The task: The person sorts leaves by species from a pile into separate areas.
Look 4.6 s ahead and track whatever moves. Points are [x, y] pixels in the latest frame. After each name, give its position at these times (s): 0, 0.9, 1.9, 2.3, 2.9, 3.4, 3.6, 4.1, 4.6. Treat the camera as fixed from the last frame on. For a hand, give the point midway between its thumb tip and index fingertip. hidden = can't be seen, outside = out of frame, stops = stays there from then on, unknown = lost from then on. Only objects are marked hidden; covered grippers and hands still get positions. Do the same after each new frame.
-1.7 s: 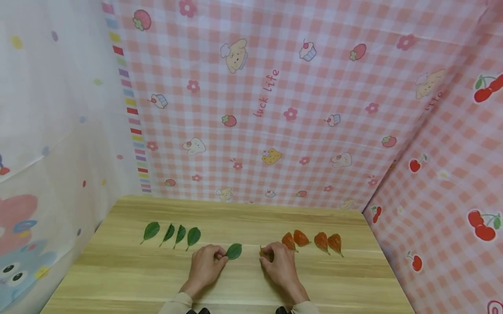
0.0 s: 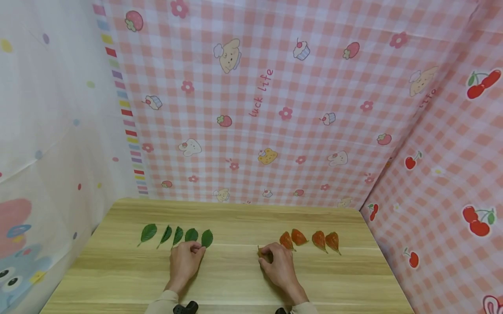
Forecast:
orange-red leaf: [263, 254] [267, 253] [265, 249] [269, 246] [302, 239] [333, 237] [342, 239] [349, 240] [345, 243]
right hand: [258, 252] [260, 248] [268, 244] [272, 243] [302, 242] [331, 240] [338, 241] [346, 242] [343, 243]

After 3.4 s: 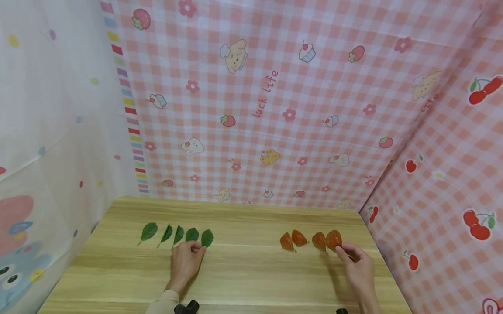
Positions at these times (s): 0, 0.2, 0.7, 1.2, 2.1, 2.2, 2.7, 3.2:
orange-red leaf: [334, 238] [343, 240] [349, 242] stops
right hand: [331, 242] [339, 242] [346, 243] stops

